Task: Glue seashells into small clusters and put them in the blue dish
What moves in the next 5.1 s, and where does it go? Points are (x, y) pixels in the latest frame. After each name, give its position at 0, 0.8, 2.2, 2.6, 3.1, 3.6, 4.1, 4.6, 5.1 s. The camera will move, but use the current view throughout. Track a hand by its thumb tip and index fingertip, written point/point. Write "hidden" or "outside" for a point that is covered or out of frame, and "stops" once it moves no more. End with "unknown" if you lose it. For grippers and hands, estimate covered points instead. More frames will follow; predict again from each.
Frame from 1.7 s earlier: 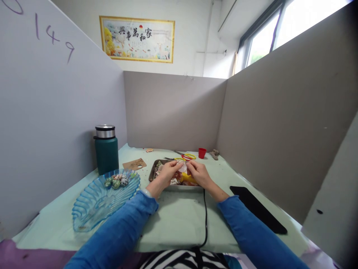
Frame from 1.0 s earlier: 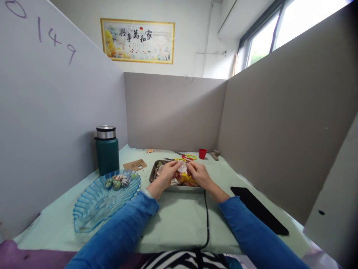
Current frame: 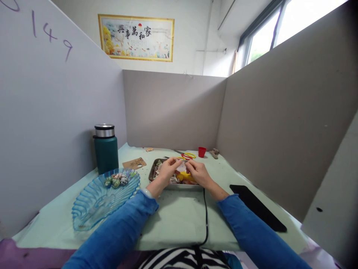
white seashell cluster: (182, 166) (184, 165) (183, 166) (180, 163) (170, 159) (178, 163) (174, 200) (179, 184) (174, 158)
yellow hot glue gun: (186, 176) (186, 176) (186, 176) (186, 176) (190, 163) (205, 144) (212, 144) (215, 139) (198, 155)
left hand: (185, 161)/(182, 162) (186, 163)/(184, 161) (183, 160)/(182, 161) (183, 160)/(181, 164) (172, 155)/(171, 160) (182, 159)/(180, 163) (179, 200)/(178, 207) (161, 155)/(165, 165) (179, 155)/(176, 158)
right hand: (186, 163)/(188, 172) (188, 161)/(188, 170) (187, 162)/(188, 172) (186, 163)/(187, 171) (188, 166)/(188, 166) (199, 150)/(200, 151) (205, 144)/(205, 146) (207, 144)/(207, 142) (194, 160)/(194, 167)

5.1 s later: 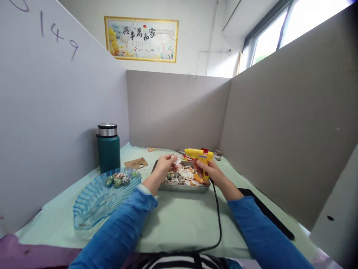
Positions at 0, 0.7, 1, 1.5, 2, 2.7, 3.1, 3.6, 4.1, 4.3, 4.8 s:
yellow hot glue gun: (200, 156) (192, 162) (193, 161) (192, 163) stops
right hand: (196, 162)/(196, 168) (186, 168)/(191, 176) (187, 167)/(192, 175) (186, 169)/(189, 173) stops

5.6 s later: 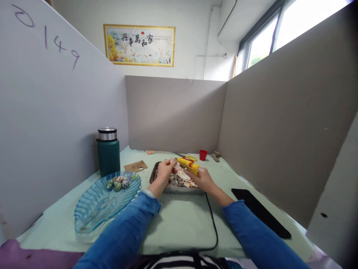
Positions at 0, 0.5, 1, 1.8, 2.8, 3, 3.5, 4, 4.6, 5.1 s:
white seashell cluster: (174, 163) (173, 163) (174, 163) (175, 162) (173, 162) (173, 163) (170, 161) (176, 164) (185, 167) (185, 169)
yellow hot glue gun: (190, 165) (190, 165) (189, 165) (191, 164) (190, 164) (190, 165) (191, 163) (185, 176) (188, 178) (188, 178)
left hand: (179, 160)/(176, 164) (177, 160)/(175, 161) (178, 160)/(176, 162) (179, 161)/(177, 163) (176, 159)/(174, 161) (176, 159)/(175, 161) (172, 158)/(171, 161) (179, 160)/(177, 162) (189, 167)/(188, 165) (190, 165)/(188, 169)
right hand: (186, 171)/(187, 172) (186, 170)/(186, 172) (186, 171)/(187, 173) (186, 170)/(187, 172) (186, 170)/(186, 173) (186, 171)/(186, 173) (187, 168)/(188, 169) (187, 175)/(188, 174) (191, 165)/(192, 171) (191, 166)/(192, 174)

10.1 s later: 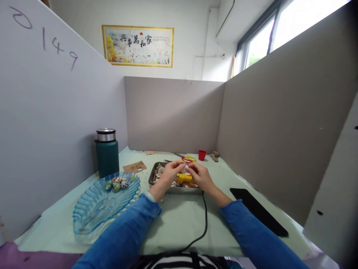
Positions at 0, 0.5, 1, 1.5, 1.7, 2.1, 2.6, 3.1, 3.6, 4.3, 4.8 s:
left hand: (187, 164)/(185, 165) (186, 165)/(182, 166) (187, 165)/(186, 168) (186, 164)/(186, 167) (187, 166)/(187, 167) (187, 167)/(186, 170) (188, 166)/(187, 169) (189, 172)/(187, 174) (186, 166)/(184, 168) (188, 168)/(185, 171) (186, 165)/(183, 168)

